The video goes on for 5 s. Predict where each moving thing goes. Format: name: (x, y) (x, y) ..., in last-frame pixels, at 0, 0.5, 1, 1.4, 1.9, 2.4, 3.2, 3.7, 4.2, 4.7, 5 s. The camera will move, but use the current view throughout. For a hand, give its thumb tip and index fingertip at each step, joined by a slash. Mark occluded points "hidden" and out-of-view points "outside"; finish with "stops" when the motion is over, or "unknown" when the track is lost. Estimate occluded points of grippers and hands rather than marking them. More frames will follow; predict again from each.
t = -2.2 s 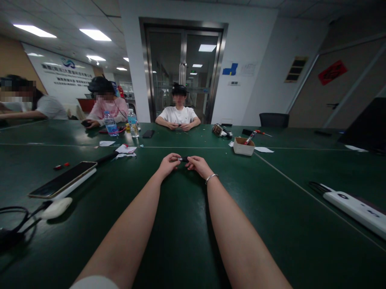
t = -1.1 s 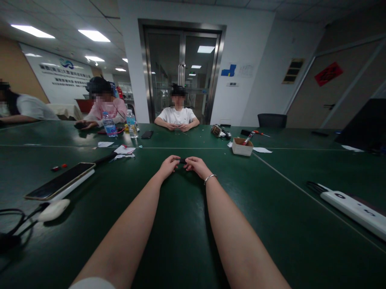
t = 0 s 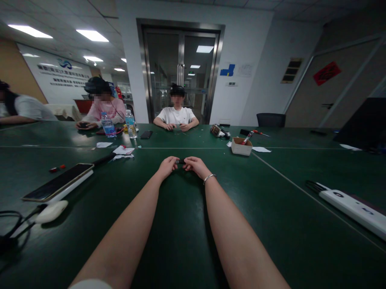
right hand: (184, 161)/(184, 161) (184, 160)/(184, 161) (184, 160)/(184, 161) (185, 161)/(185, 161) (185, 160)/(185, 161) (185, 159)/(186, 159) (185, 159)/(185, 156) stops

